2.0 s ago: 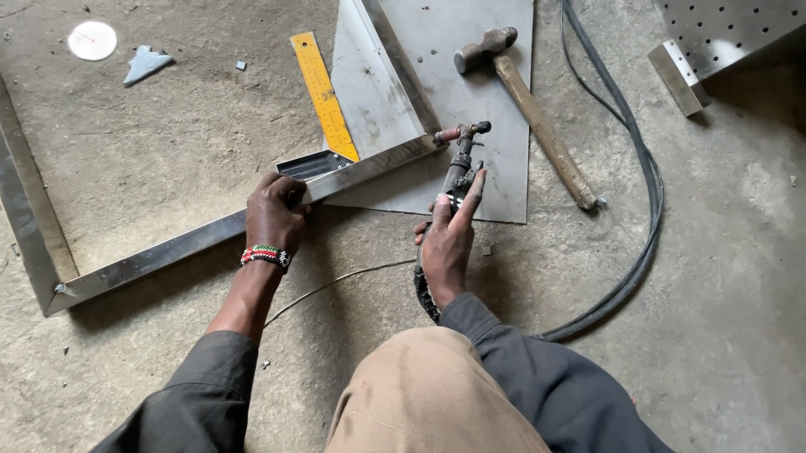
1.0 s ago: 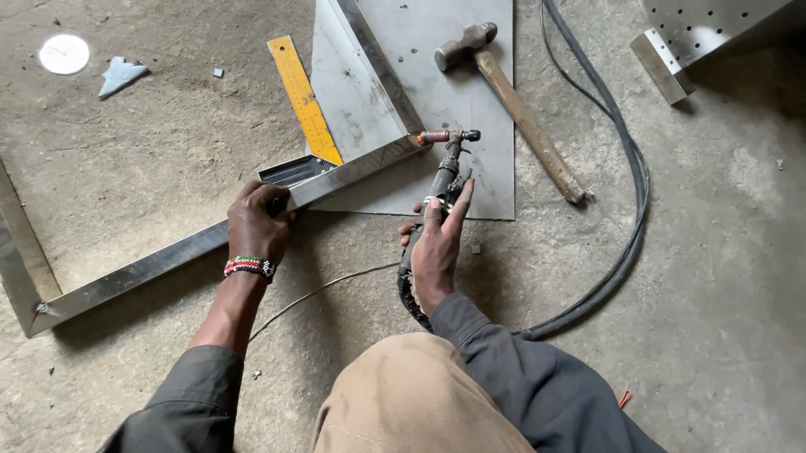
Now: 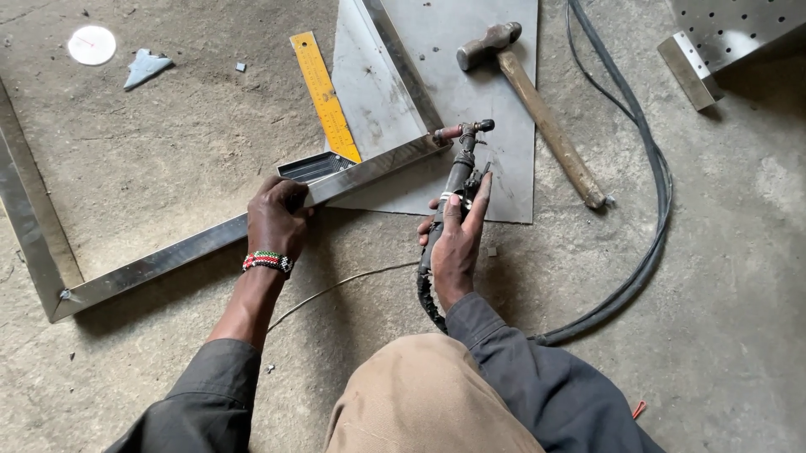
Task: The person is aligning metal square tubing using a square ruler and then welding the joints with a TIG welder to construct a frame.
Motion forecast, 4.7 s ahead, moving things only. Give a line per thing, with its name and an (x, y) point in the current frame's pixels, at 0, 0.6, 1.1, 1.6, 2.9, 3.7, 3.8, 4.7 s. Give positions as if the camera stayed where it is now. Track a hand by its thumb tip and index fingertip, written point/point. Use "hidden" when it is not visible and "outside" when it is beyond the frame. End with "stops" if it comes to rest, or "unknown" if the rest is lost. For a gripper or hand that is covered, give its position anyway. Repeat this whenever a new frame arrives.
TIG welding torch: (457, 180) (455, 180) (467, 181) (464, 185) (465, 184) (464, 186) (466, 184) (499, 191)
right hand: (459, 197)/(487, 174) (452, 199)/(481, 176) (471, 197)/(497, 177) (465, 202)/(492, 181) (466, 200)/(488, 180) (465, 205)/(489, 186) (466, 203)/(482, 187) (482, 233)/(502, 192)

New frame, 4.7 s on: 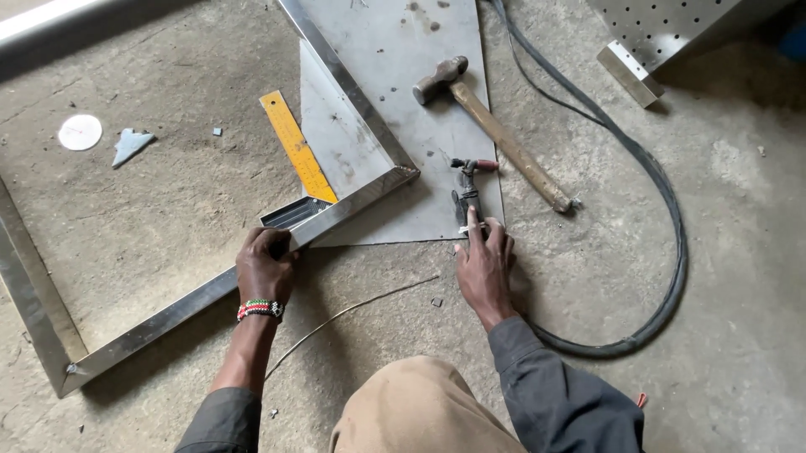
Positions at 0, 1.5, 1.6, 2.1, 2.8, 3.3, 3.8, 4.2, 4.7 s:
square steel tube frame: (246, 276) (251, 265) (251, 267) (250, 265) (238, 259) (234, 268) stops
left hand: (297, 254)/(288, 235) (296, 255)/(288, 233) (296, 255)/(289, 234) (299, 253)/(291, 232) (303, 249)/(289, 227) (359, 209)/(356, 182) (412, 191)/(380, 150) (415, 192)/(396, 154) (384, 208)/(349, 162)
right hand: (458, 250)/(470, 210) (463, 300)/(455, 300) (462, 300)/(455, 300) (459, 297)/(453, 300) (457, 302)/(448, 295) (466, 353)/(454, 344) (482, 357)/(472, 347) (452, 316)/(443, 308) (459, 304)/(451, 299)

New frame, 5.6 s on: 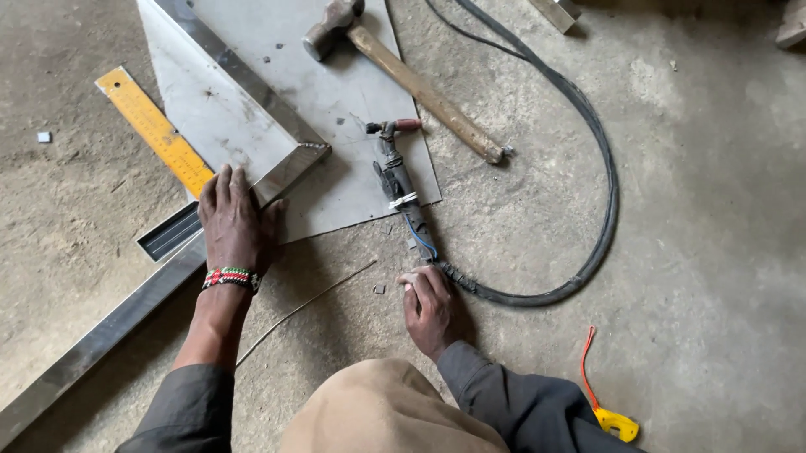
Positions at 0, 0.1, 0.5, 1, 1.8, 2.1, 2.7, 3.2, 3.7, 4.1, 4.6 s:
square steel tube frame: (170, 277) (164, 284) (168, 280) (171, 273) (167, 273) (169, 267) (157, 274) (159, 266) (161, 256) (167, 247) (169, 245)
left hand: (286, 205)/(241, 170) (283, 207)/(240, 172) (275, 208)/(239, 171) (278, 210)/(239, 169) (275, 210)/(243, 172) (272, 205)/(249, 171) (274, 204)/(257, 180) (271, 203)/(256, 173) (269, 199)/(254, 166) (265, 191)/(252, 168) (258, 185)/(246, 168)
right hand: (408, 284)/(401, 285) (410, 284)/(403, 285) (411, 283)/(405, 284) (415, 281)/(404, 281) (412, 280)/(401, 280) (412, 281)/(401, 279) (408, 276)/(399, 275) (402, 272)/(397, 268) (399, 271)/(396, 266) (400, 274)/(398, 270) (402, 279)/(399, 273)

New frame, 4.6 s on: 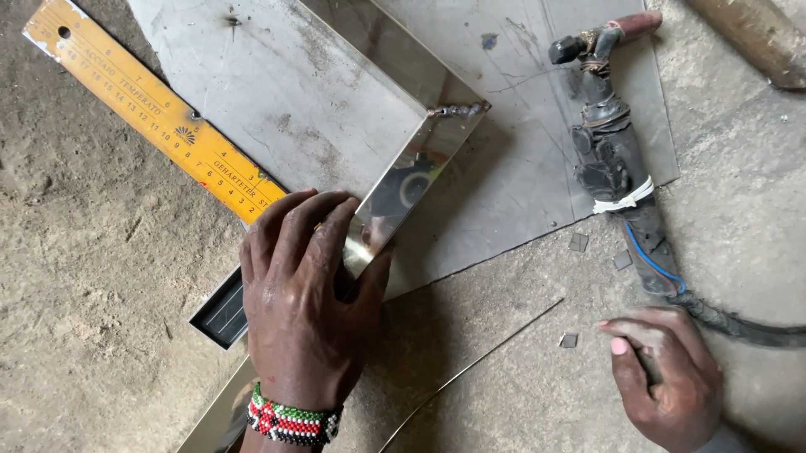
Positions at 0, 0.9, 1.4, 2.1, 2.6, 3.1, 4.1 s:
square steel tube frame: (256, 371) (266, 348) (265, 355) (250, 395) (250, 386) (250, 386) (222, 347)
left hand: (386, 234)/(358, 202) (380, 242)/(355, 202) (383, 246)/(351, 198) (351, 277)/(323, 220) (260, 250)/(172, 184) outside (172, 415)/(133, 397)
right hand: (623, 340)/(608, 323) (615, 336)/(606, 322) (618, 337)/(606, 324) (615, 345)/(608, 338) (635, 373)/(618, 353) (646, 384)/(625, 367) outside

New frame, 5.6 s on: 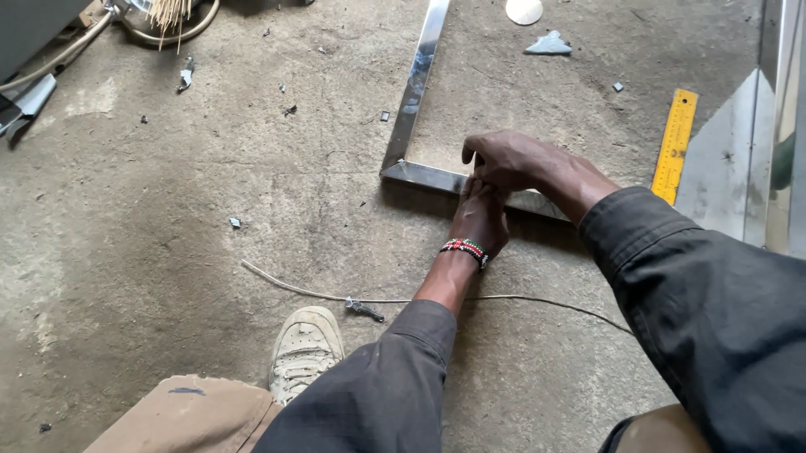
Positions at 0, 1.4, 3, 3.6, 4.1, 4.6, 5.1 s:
square steel tube frame: (560, 209) (562, 208) hidden (535, 172) (561, 225) (569, 227) (560, 226)
left hand: (503, 215)/(510, 190) (515, 217)/(516, 188) outside (573, 178)/(571, 174) (640, 225)/(647, 238) (575, 226)/(584, 214) (557, 247)/(573, 223)
right hand: (482, 174)/(472, 162) (500, 171)/(486, 158) (687, 400)/(700, 380) (525, 378)/(500, 373) unknown

